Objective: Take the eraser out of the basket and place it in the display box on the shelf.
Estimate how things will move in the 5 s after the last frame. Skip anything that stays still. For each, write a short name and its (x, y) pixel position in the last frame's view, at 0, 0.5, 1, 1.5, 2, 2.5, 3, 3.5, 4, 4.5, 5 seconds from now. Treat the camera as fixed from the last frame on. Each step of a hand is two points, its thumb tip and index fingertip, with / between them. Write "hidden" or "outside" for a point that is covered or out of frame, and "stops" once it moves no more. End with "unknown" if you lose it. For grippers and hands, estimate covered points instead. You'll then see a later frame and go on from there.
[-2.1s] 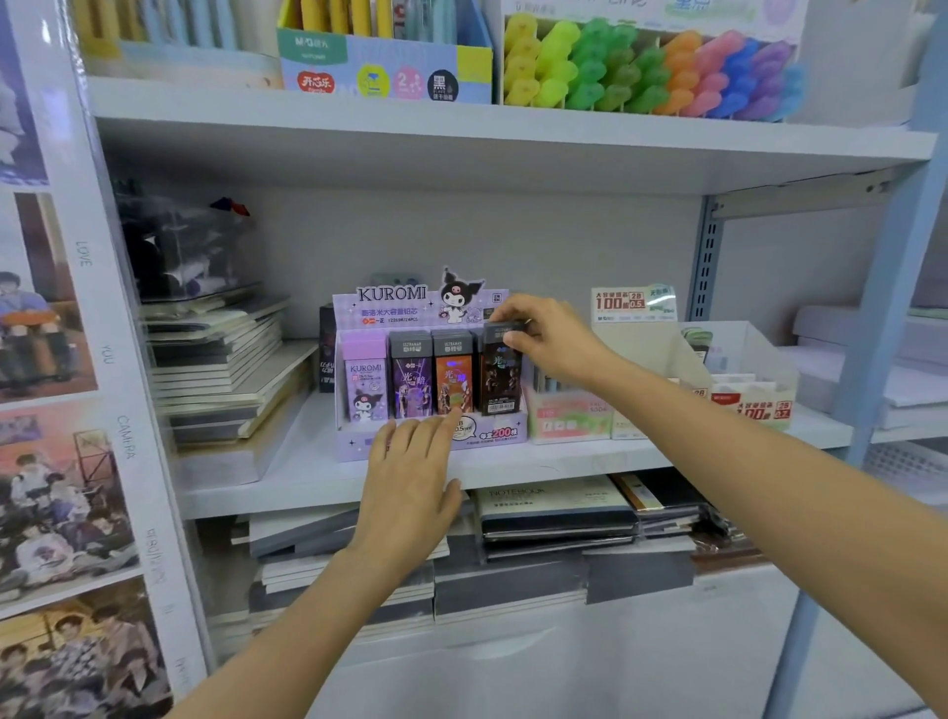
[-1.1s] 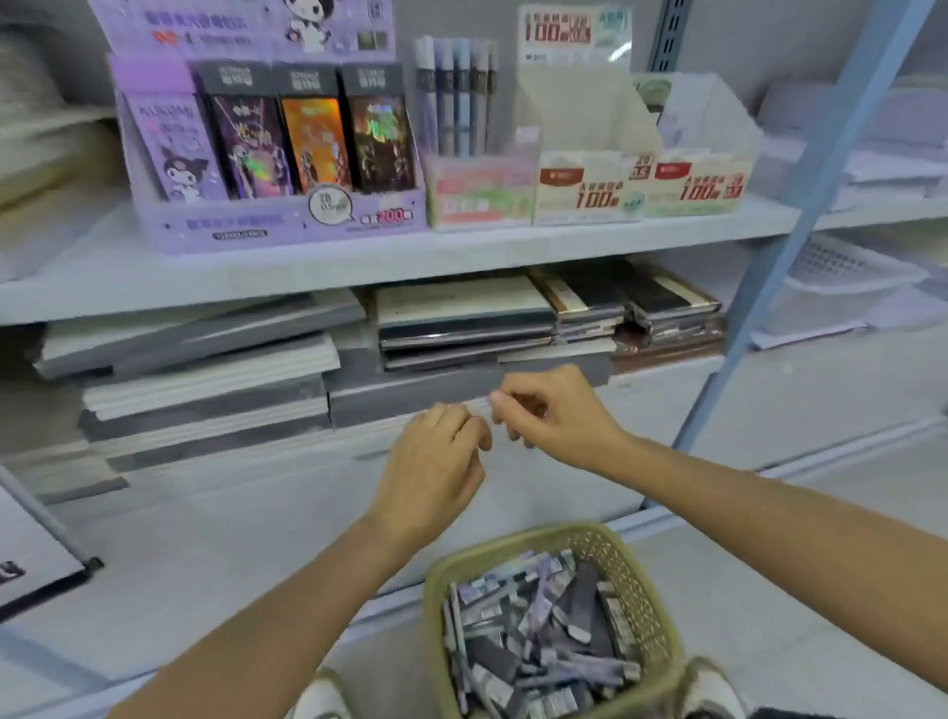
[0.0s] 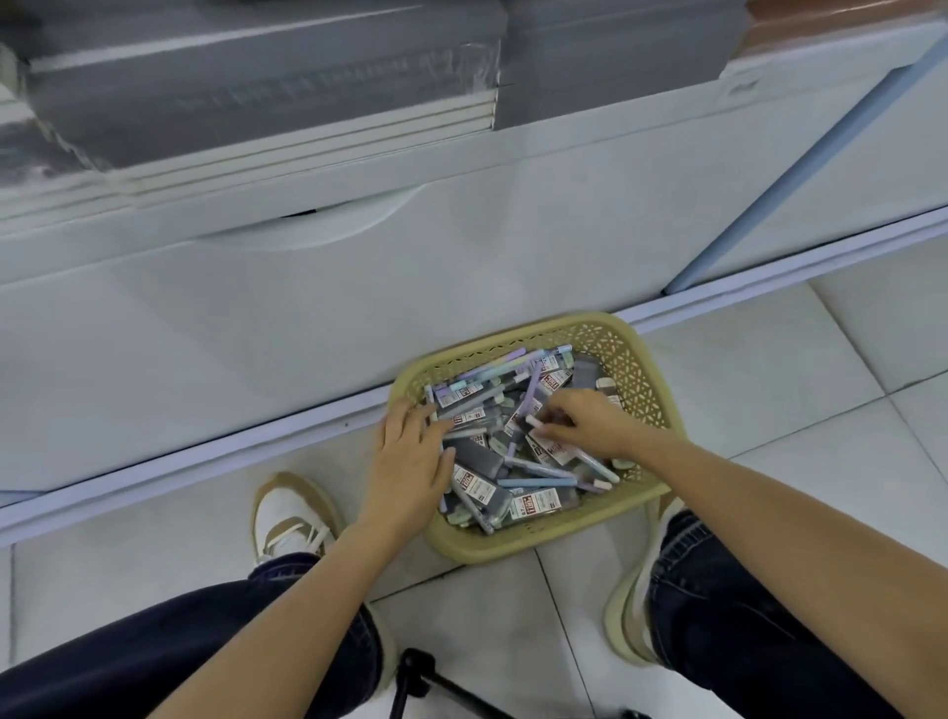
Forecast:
slim pink and blue pen-shaped stick: hidden hidden hidden (567, 391) (534, 332) (602, 204) hidden hidden hidden hidden hidden
slim pink and green pen-shaped stick: hidden (491, 426) (436, 436) (444, 428) (463, 383) (430, 252) hidden hidden hidden hidden hidden
grey lead case with cream cap: hidden hidden (540, 446) (553, 422) (498, 377) (501, 271) hidden hidden hidden hidden hidden
grey lead case with green cap: hidden (511, 411) (455, 429) (465, 428) (478, 416) (462, 350) hidden hidden hidden hidden hidden
grey lead case with green cap: hidden (475, 396) (424, 413) (431, 410) (444, 383) (401, 266) hidden hidden hidden hidden hidden
left hand: (450, 442)/(448, 417) (502, 411)/(509, 423) (447, 426)/(456, 434) (458, 427)/(462, 435) (484, 395)/(490, 391) (489, 301)/(490, 284) unknown
right hand: (535, 429)/(555, 432) (485, 383)/(483, 390) (530, 468)/(553, 446) (556, 421)/(558, 420) (506, 372)/(501, 370) (561, 179)/(519, 205) unknown

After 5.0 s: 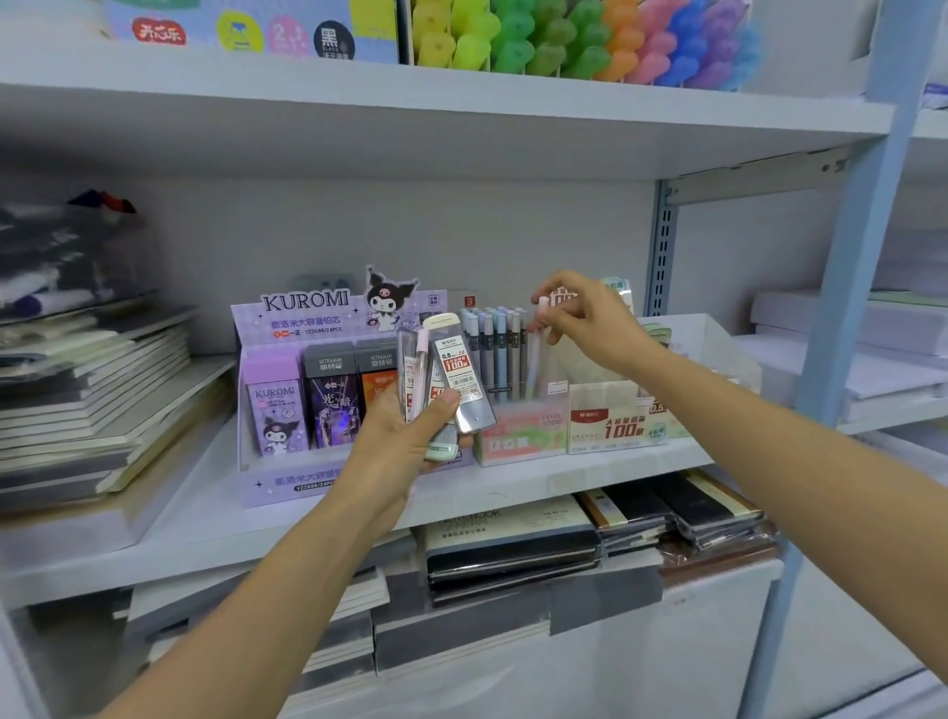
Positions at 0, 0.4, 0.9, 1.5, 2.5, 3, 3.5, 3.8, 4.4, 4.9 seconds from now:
slim pink and green pen-shaped stick: (421, 368) (422, 371) (455, 389) (474, 387) (438, 349) (450, 349) (508, 352) (565, 352) (565, 339) (547, 345)
grey lead case with cream cap: (458, 372) (461, 373) (512, 384) (587, 426) (571, 353) stops
grey lead case with green cap: (441, 433) (442, 434) (482, 422) (524, 429) (510, 388) (522, 393) (568, 393) (641, 403) (698, 318) (681, 338)
grey lead case with green cap: (407, 374) (411, 375) (442, 394) (488, 405) (449, 355) (462, 352) (522, 370) (584, 360) (605, 352) (607, 361)
left hand: (455, 389)/(455, 372) (456, 390)/(455, 375) (503, 409)/(496, 406) (537, 430)/(519, 403) (499, 372)/(479, 366) (514, 378)/(491, 368) (563, 383)/(555, 380) (600, 382)/(605, 382) (604, 355)/(605, 345) (601, 378)/(595, 363)
right hand: (538, 310)/(535, 303) (523, 318)/(525, 313) (505, 346)/(496, 315) (575, 379)/(563, 364) (569, 329)/(565, 319) (562, 314)/(554, 313) (580, 400)/(577, 386) (628, 355)/(613, 338) (715, 292)/(715, 279) (689, 313)/(689, 299)

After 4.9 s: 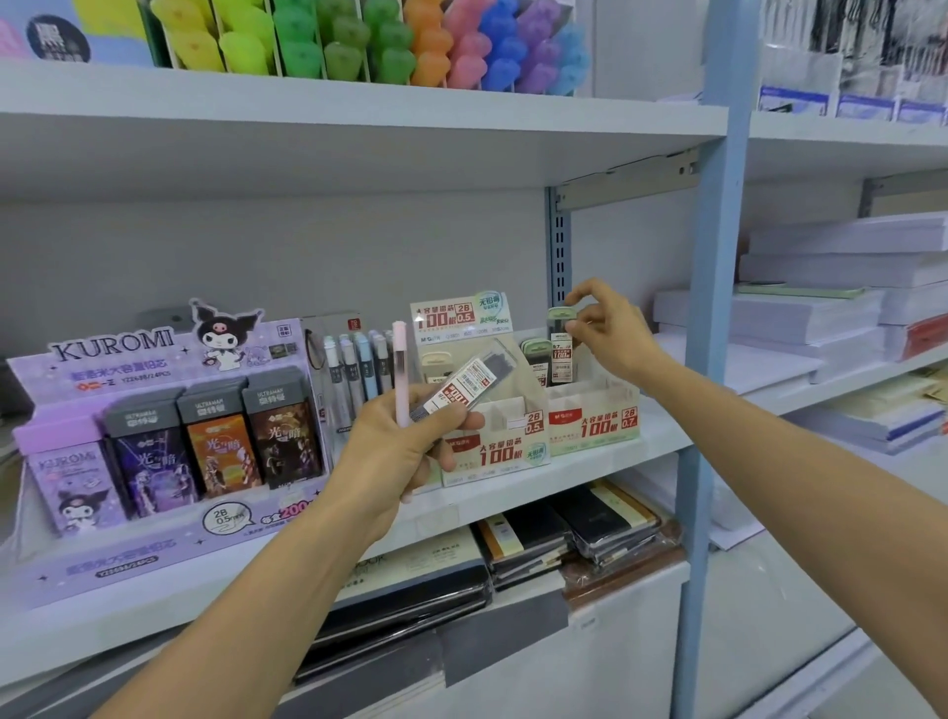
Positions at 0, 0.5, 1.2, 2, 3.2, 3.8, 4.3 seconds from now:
slim pink and green pen-shaped stick: (400, 374) (384, 371) (447, 382) (459, 416) (356, 362) (338, 390) (304, 408)
grey lead case with green cap: (462, 387) (458, 401) (590, 304) (557, 364) stops
left hand: (459, 405)/(458, 388) (463, 411)/(454, 390) (458, 386)/(475, 386) (471, 420)/(467, 412) (330, 496)/(324, 406) (325, 501)/(324, 410) (341, 619)/(356, 575)
right hand: (569, 322)/(568, 308) (489, 367)/(472, 360) (607, 275)/(606, 261) (563, 314)/(562, 291) (366, 321)/(364, 310) (342, 361)/(340, 346) (353, 465)/(337, 457)

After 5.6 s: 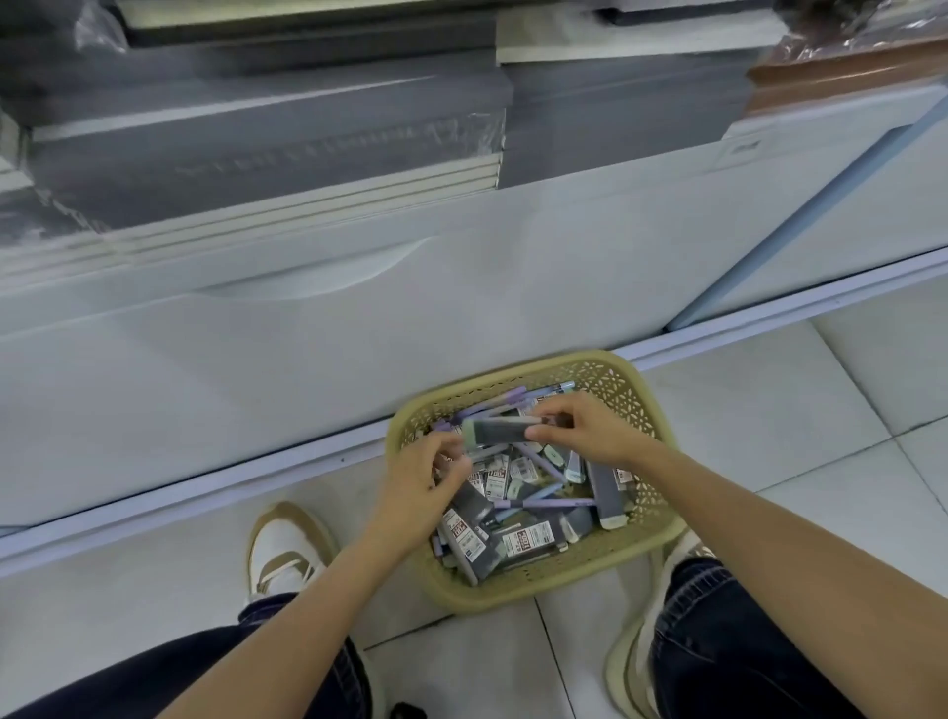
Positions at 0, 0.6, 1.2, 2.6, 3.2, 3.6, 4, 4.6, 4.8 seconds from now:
grey lead case with green cap: (501, 430) (420, 480) (426, 481) (385, 465) (411, 413) (389, 425) (449, 324) (677, 185) hidden
grey lead case with green cap: hidden hidden (538, 489) (394, 477) (415, 436) (390, 443) (434, 340) (651, 170) hidden
grey lead case with green cap: hidden hidden hidden (473, 513) (453, 462) (425, 480) (500, 422) hidden hidden
grey lead case with green cap: hidden hidden hidden hidden hidden (484, 511) (548, 418) outside hidden
left hand: (472, 458)/(466, 441) (428, 461)/(440, 460) (435, 458)/(450, 463) (404, 452)/(405, 452) (440, 427)/(434, 425) (424, 445)/(406, 441) (502, 352)/(473, 344) (906, 175)/(789, 112) unknown
right hand: (526, 430)/(522, 432) (543, 537)/(527, 501) (547, 481)/(539, 478) (480, 535)/(491, 521) (469, 464)/(467, 474) (500, 518)/(503, 510) (544, 371)/(539, 368) outside/(881, 60) unknown

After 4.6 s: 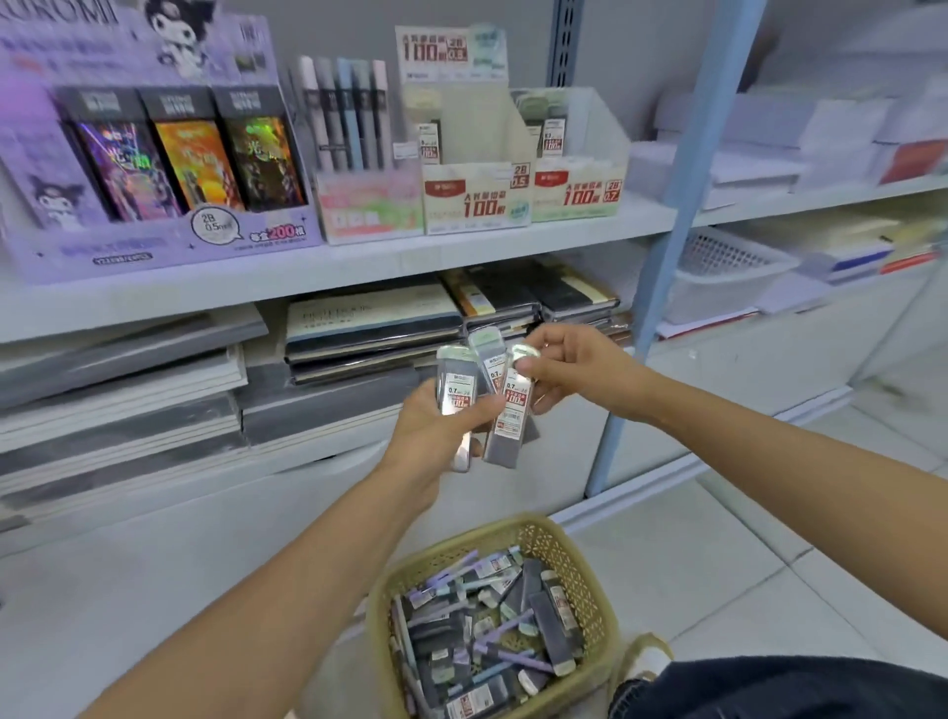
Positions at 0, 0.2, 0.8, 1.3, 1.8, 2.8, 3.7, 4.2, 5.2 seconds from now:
grey lead case with green cap: (456, 403) (484, 323) (467, 123) (470, 112) (466, 109) (467, 109) (487, 120) (562, 72) (582, 119)
grey lead case with green cap: (447, 400) (470, 318) (451, 116) (453, 97) (448, 94) (449, 91) (470, 101) (551, 60) (570, 118)
grey lead case with green cap: (495, 371) (547, 277) outside outside outside outside outside hidden hidden
grey lead case with green cap: (512, 405) (542, 331) (607, 27) (576, 75) (568, 75) (578, 42) (583, 104) (583, 104) hidden
left hand: (506, 396)/(488, 380) (532, 322)/(519, 312) (488, 91)/(492, 78) (486, 82)/(495, 67) (482, 81)/(491, 59) (484, 79)/(492, 61) (506, 96)/(509, 81) (546, 94)/(520, 66) (555, 200)/(575, 129)
right hand: (515, 365)/(514, 364) (542, 286)/(534, 266) (619, 20)/outside (578, 68)/(572, 43) (571, 71)/(558, 42) (588, 36)/(576, 18) (578, 61)/(567, 49) (579, 30)/(562, 52) (580, 103)/(580, 74)

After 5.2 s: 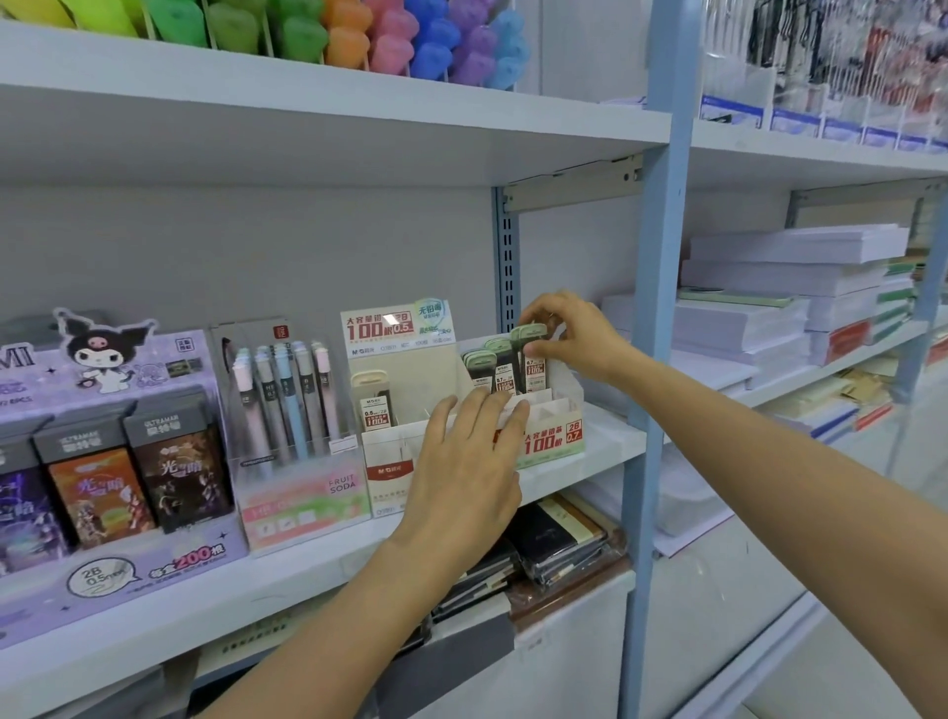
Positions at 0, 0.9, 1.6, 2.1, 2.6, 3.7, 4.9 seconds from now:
left hand: (515, 462)/(525, 391) outside outside outside outside outside outside
right hand: (527, 347)/(523, 323) outside outside outside outside outside outside

